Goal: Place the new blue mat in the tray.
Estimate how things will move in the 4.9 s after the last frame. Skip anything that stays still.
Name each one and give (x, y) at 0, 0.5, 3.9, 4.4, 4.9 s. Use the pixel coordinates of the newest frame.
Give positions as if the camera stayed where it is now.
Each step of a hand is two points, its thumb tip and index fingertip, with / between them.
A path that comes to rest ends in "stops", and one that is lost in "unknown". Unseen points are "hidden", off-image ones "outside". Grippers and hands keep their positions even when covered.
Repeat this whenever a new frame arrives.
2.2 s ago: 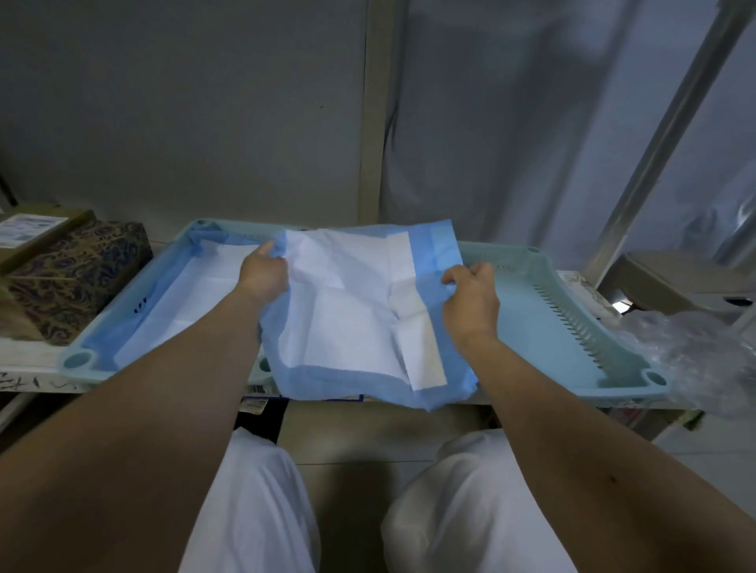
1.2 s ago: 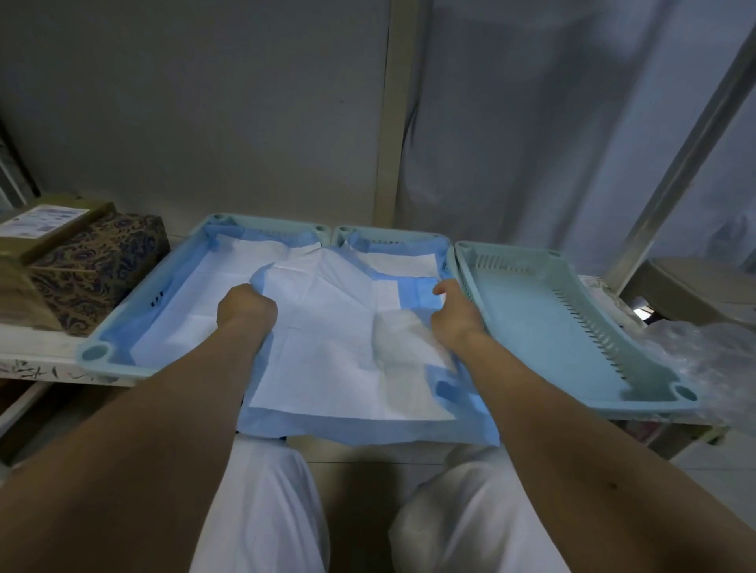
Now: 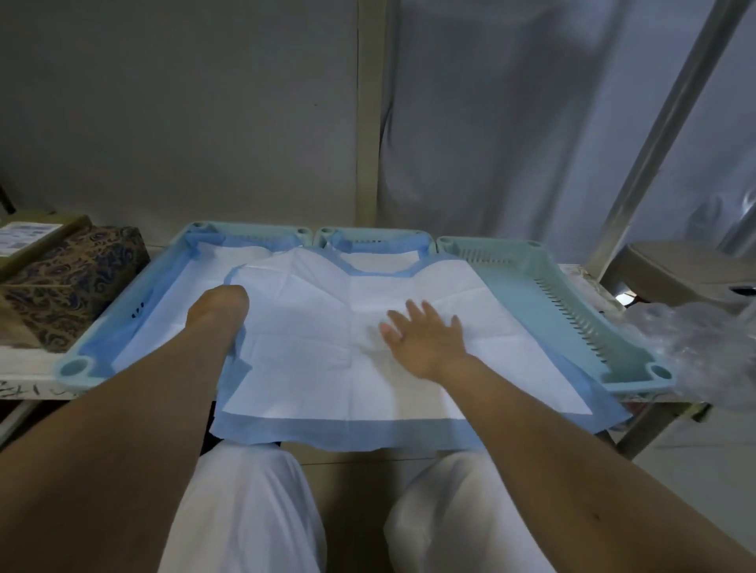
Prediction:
white pad with blue border: (378, 352) (375, 351) hidden (386, 305) (373, 322)
right hand: (384, 322)/(391, 307) (384, 347)/(393, 356) unknown

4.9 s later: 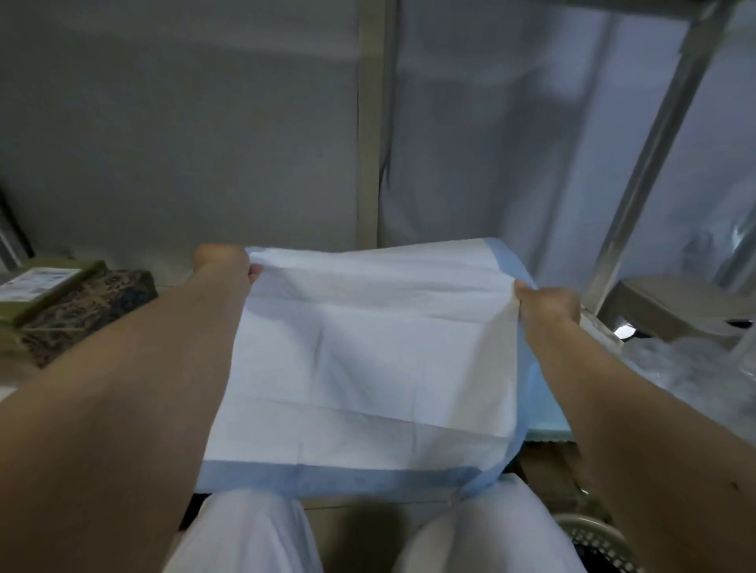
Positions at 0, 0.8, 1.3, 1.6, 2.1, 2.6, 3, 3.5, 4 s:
white pad with blue border: (372, 360) (373, 322) (390, 260) (383, 340) (384, 378) (382, 390) (380, 390) (373, 390) (373, 388)
left hand: (231, 256)/(241, 248) (250, 222)/(252, 215) (228, 220)/(230, 218) (246, 344)/(248, 354) (261, 368)/(243, 374) (290, 297)/(271, 307) (273, 305)/(269, 303) (269, 309)/(261, 301) (266, 303)/(258, 302)
right hand: (519, 282)/(522, 298) (516, 252)/(520, 246) (534, 254)/(534, 244) (522, 358)/(523, 354) (525, 365)/(549, 365) (469, 314)/(490, 314) (485, 317)/(475, 314) (468, 322)/(481, 317) (478, 331)/(460, 331)

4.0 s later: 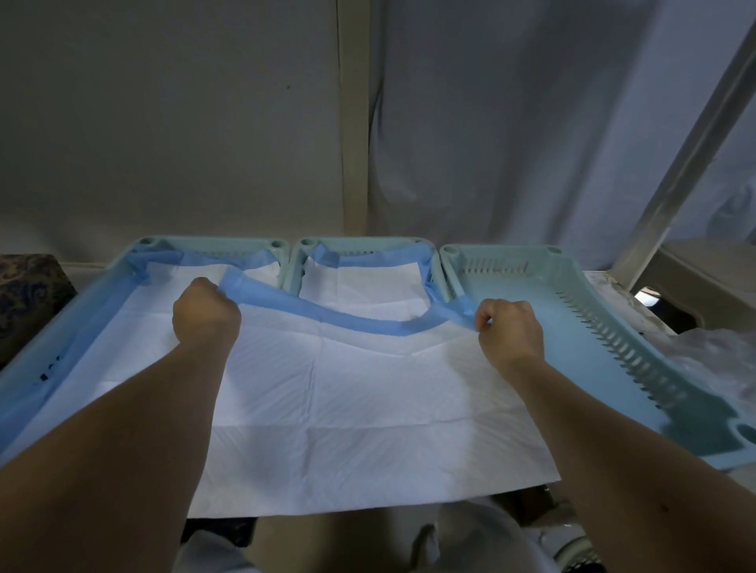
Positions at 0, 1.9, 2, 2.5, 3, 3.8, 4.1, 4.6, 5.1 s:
white pad with blue border: (366, 408) (377, 388) (374, 372) (379, 386) (373, 389) (354, 386) (352, 390) (354, 396) (348, 394)
left hand: (218, 296)/(208, 293) (251, 304)/(230, 319) (234, 293)/(222, 304) (245, 309)/(215, 346) (208, 368)/(194, 384) (362, 481)/(360, 429) (333, 459)/(355, 432) (298, 452)/(340, 399) (301, 457)/(339, 398)
right hand: (503, 327)/(479, 327) (503, 305)/(505, 313) (504, 298)/(507, 302) (503, 292)/(531, 323) (546, 333)/(559, 326) (361, 476)/(371, 418) (390, 458)/(381, 441) (419, 440)/(401, 416) (464, 436)/(444, 407)

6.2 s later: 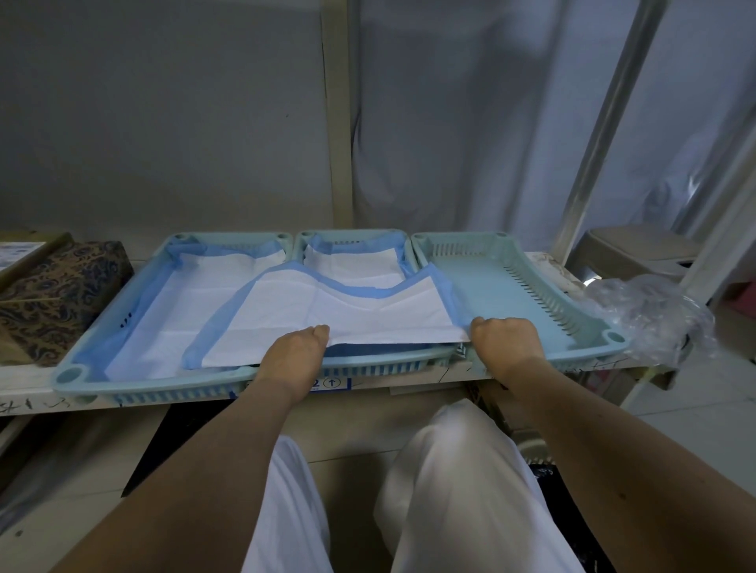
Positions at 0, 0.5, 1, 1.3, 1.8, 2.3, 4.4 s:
white pad with blue border: (334, 315) (340, 319) (342, 313) (346, 314) (356, 315) (358, 316) (310, 369)
left hand: (300, 363)/(320, 327) (304, 362)/(326, 327) (319, 350)/(326, 319) (305, 348)/(318, 327) (251, 346)/(257, 322) (218, 353)/(221, 324) (196, 349)/(191, 329)
right hand: (499, 342)/(486, 327) (459, 354)/(458, 304) (362, 340)/(356, 334) (378, 360)/(372, 345) (388, 345)/(376, 337) (385, 347)/(374, 338) (326, 280)/(340, 287)

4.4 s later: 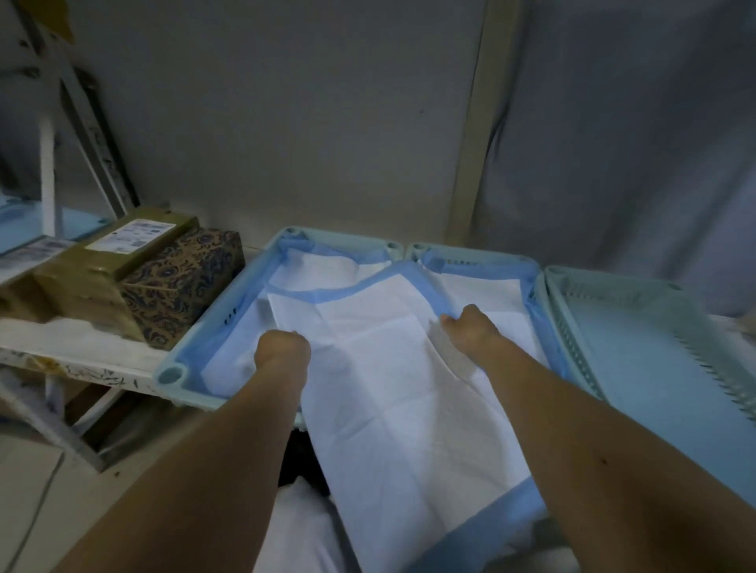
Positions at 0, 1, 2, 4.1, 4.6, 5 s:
white pad with blue border: (408, 419) (393, 415) (424, 413) (674, 417) (656, 415) (657, 413)
left hand: (292, 367)/(289, 340) (278, 371)/(267, 354) (303, 339)/(303, 337) (607, 333)/(594, 319) (595, 316)/(566, 312) (618, 337)/(608, 299)
right hand: (442, 314)/(456, 323) (423, 301)/(427, 308) (460, 320)/(461, 291) (733, 354)/(740, 344) (691, 351)/(701, 341) (672, 326)/(672, 316)

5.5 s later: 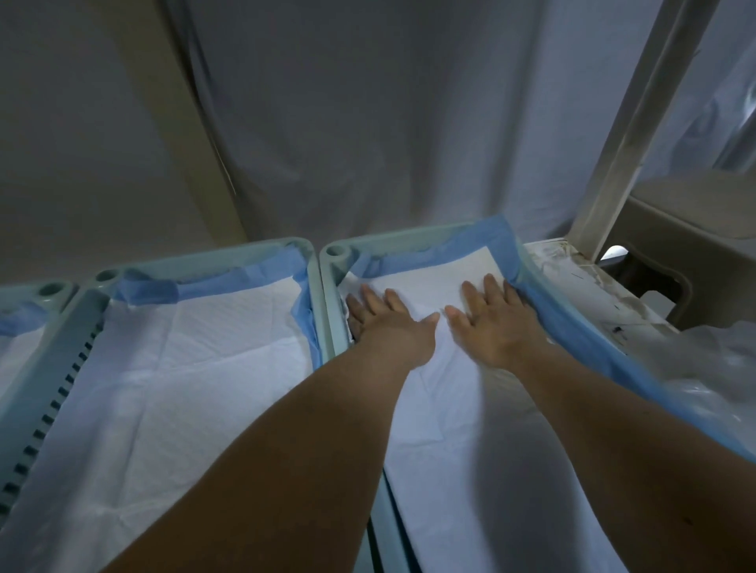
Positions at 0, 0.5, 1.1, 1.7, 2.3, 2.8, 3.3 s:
white pad with blue border: (484, 413) (466, 405) (472, 410) (496, 421) (491, 405) (488, 395) (496, 403)
left hand: (433, 310)/(383, 285) (415, 307)/(369, 281) (414, 307)/(361, 284) (445, 357)/(395, 321) (452, 396)/(406, 328) (551, 548)/(449, 425) outside/(501, 538)
right hand: (450, 306)/(466, 280) (442, 281)/(454, 270) (440, 285)/(473, 267) (460, 338)/(495, 310) (489, 359)/(499, 330) (521, 433)/(548, 384) (596, 478)/(597, 456)

